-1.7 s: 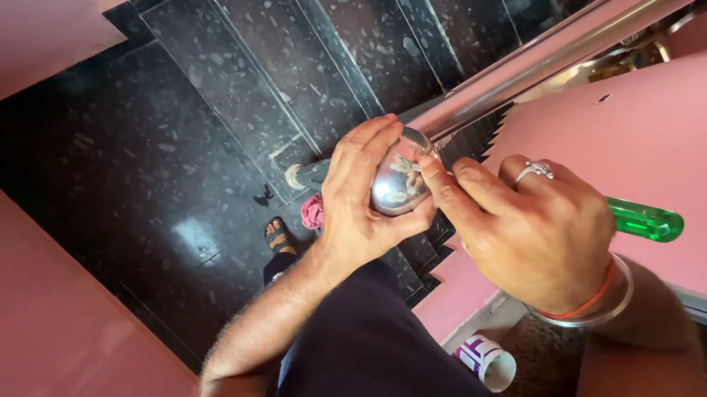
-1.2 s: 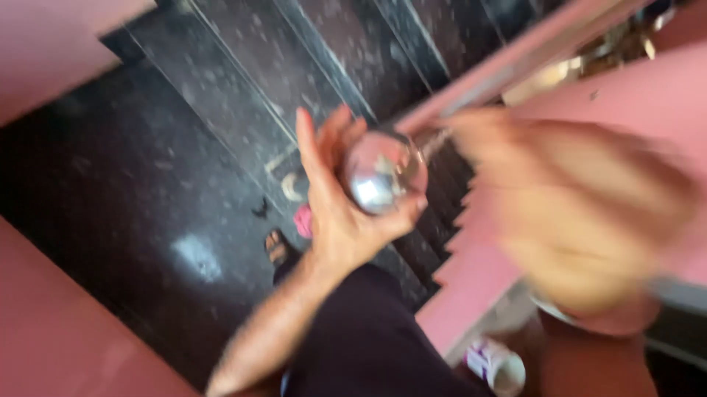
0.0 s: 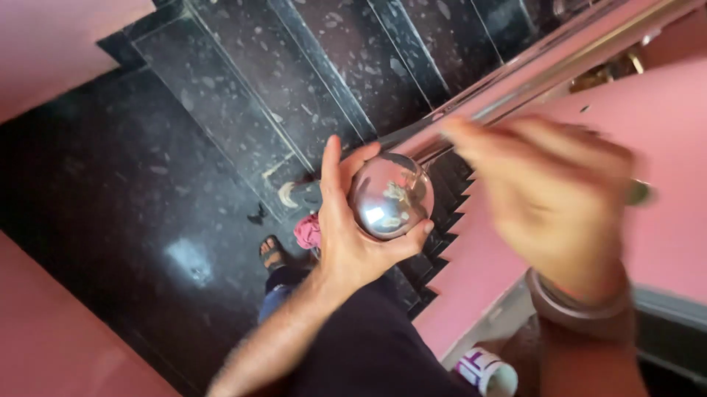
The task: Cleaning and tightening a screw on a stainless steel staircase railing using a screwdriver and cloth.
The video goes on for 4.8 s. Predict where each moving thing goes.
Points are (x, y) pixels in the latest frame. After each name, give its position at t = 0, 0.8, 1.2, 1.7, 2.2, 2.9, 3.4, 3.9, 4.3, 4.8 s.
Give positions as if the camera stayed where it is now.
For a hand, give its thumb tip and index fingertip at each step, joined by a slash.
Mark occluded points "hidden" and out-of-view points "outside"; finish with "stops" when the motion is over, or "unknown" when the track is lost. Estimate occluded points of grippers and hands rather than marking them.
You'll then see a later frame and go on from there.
green-handled screwdriver: (547, 165) (491, 224) (488, 234) (488, 241) (485, 233) (455, 222) (488, 228) (447, 217) (478, 223) (438, 213)
left hand: (427, 216)/(321, 138) (430, 228)/(375, 138) (430, 214)/(374, 138) (424, 220)/(359, 132) (427, 216)/(363, 137) (420, 199)/(305, 132) (426, 217)/(358, 133) (423, 209)/(354, 140) (423, 221)/(355, 139) (422, 214)/(355, 140)
right hand: (482, 144)/(456, 114) (479, 228)/(442, 203) (465, 232)/(432, 206) (469, 237)/(422, 214) (449, 218)/(416, 204) (409, 236)/(378, 202) (448, 216)/(423, 204) (399, 233)/(373, 201) (448, 215)/(419, 202) (404, 229)/(367, 201)

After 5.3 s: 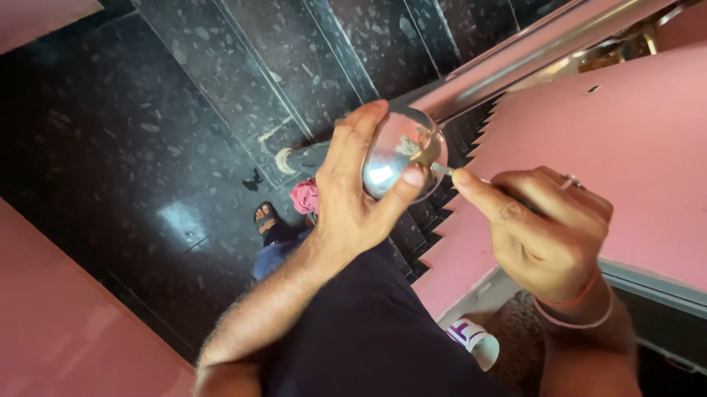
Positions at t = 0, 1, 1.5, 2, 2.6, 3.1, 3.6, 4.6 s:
green-handled screwdriver: (514, 193) (492, 214) (496, 219) (504, 216) (501, 209) (524, 187) (515, 177) (526, 175)
left hand: (422, 170)/(381, 105) (426, 205)/(374, 100) (426, 204)/(374, 102) (425, 206)/(375, 101) (426, 204)/(378, 98) (407, 143)/(373, 101) (425, 186)/(360, 102) (436, 192)/(308, 106)
right hand: (495, 194)/(462, 169) (435, 208)/(403, 179) (443, 207)/(410, 185) (460, 203)/(420, 181) (454, 194)/(420, 176) (501, 186)/(462, 154) (489, 179)/(427, 149) (506, 194)/(435, 141)

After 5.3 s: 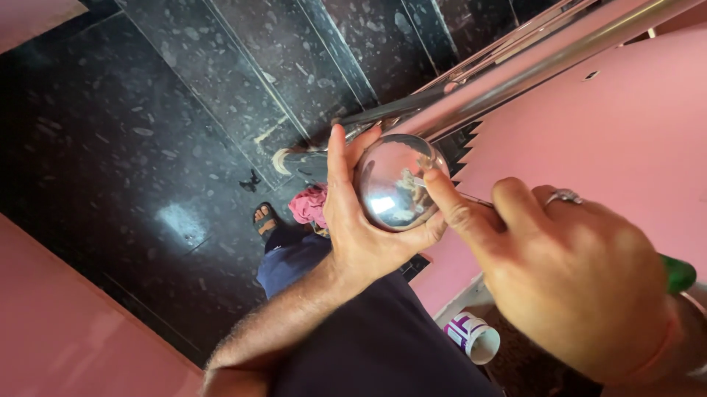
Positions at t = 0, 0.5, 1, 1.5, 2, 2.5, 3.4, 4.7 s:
green-handled screwdriver: (547, 226) (537, 220) (492, 170) (543, 218) (486, 180) (532, 218) (535, 214) (485, 171)
left hand: (447, 208)/(332, 126) (446, 211)/(329, 130) (452, 213)/(330, 131) (451, 213)/(347, 127) (449, 214)/(358, 134) (437, 206)/(358, 141) (448, 210)/(364, 141) (446, 216)/(366, 135)
right hand: (483, 231)/(436, 168) (496, 226)/(437, 179) (451, 197)/(396, 128) (512, 226)/(443, 170) (474, 208)/(409, 156) (493, 228)/(433, 183) (487, 213)/(436, 175) (447, 189)/(391, 146)

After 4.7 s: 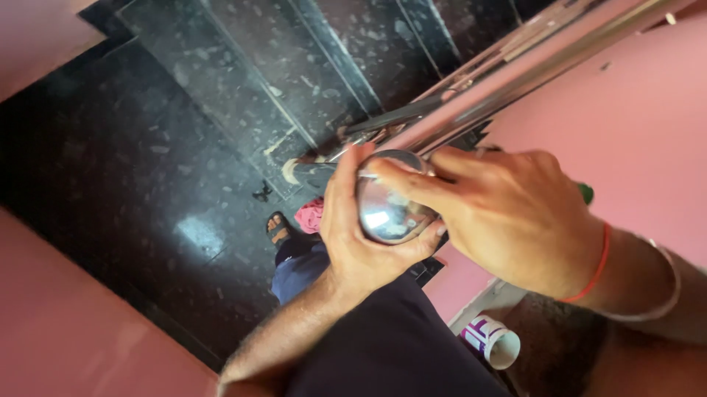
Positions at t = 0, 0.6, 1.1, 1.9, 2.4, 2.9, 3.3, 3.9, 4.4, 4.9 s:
green-handled screwdriver: (475, 183) (524, 192) (552, 180) (556, 193) (620, 246) (637, 329) (588, 319) (562, 315) (510, 352) (510, 340)
left hand: (442, 227)/(359, 153) (440, 224)/(365, 157) (445, 234)/(393, 164) (517, 241)/(490, 190) (506, 292)/(444, 200) (486, 292)/(441, 202) (454, 271)/(414, 188) (443, 265)/(406, 182) (438, 257)/(401, 182) (433, 248)/(397, 176)
right hand: (440, 201)/(383, 164) (500, 208)/(431, 169) (546, 188)/(490, 148) (544, 191)/(538, 154) (593, 231)/(645, 204) (617, 332)/(557, 265) (491, 294)/(522, 266) (469, 261)/(517, 264) (438, 270)/(479, 273) (438, 275)/(475, 273)

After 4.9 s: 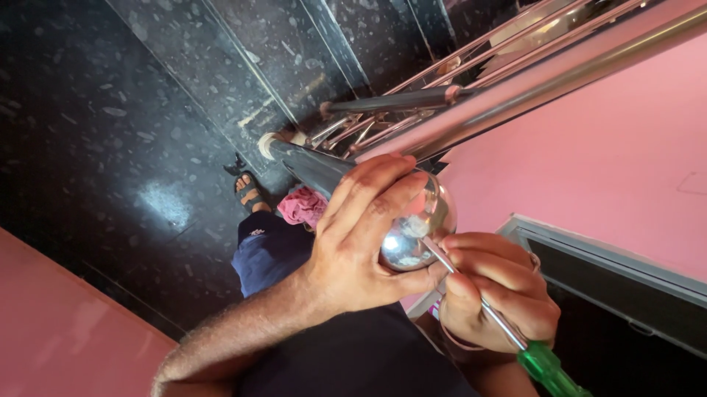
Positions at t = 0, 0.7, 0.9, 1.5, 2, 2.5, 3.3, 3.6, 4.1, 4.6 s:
green-handled screwdriver: (523, 346) (535, 318) (531, 314) (539, 332) (512, 331) (507, 328) (558, 305) (536, 295) (541, 331) (539, 331)
right hand: (455, 280)/(489, 277) (458, 253)/(501, 257) (447, 242)/(490, 249) (453, 267)/(490, 270) (428, 251)/(477, 261) (418, 254)/(471, 261) (478, 246)/(518, 249) (451, 222)/(504, 232) (458, 284)/(494, 282) (452, 288)/(492, 280)

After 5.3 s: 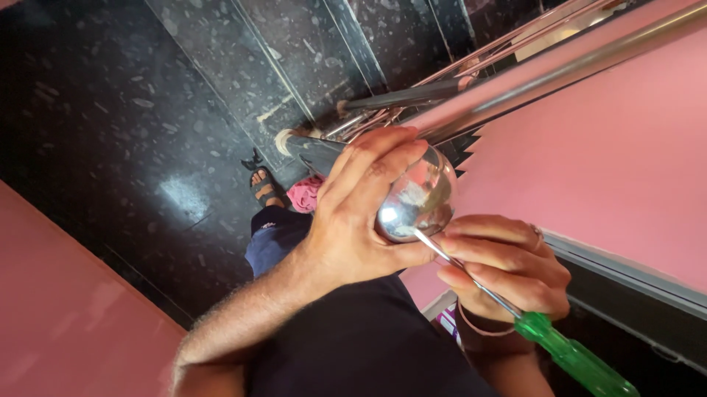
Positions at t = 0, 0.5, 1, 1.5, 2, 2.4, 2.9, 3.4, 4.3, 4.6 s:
green-handled screwdriver: (520, 316) (512, 320) (507, 319) (524, 316) (523, 314) (519, 324) (578, 219) (403, 188) (505, 230) (527, 231)
pink cloth: (305, 194) (305, 194) (305, 194) (305, 194) (305, 194) (305, 194) (305, 194) (360, 205) (382, 188) (417, 193)
left hand: (438, 231)/(418, 145) (438, 235)/(420, 145) (437, 234)/(419, 146) (438, 232)/(416, 146) (440, 234)/(416, 146) (443, 229)/(417, 149) (271, 183)/(252, 171) (352, 226)/(350, 212) (403, 167)/(403, 141) (462, 230)/(442, 180)
right hand: (428, 257)/(475, 258) (416, 259)/(467, 258) (414, 259)/(462, 258) (432, 261)/(478, 261) (425, 255)/(473, 258) (419, 298)/(466, 277) (545, 210)/(533, 202) (394, 193)/(390, 184) (477, 217)/(468, 196) (496, 220)/(486, 197)

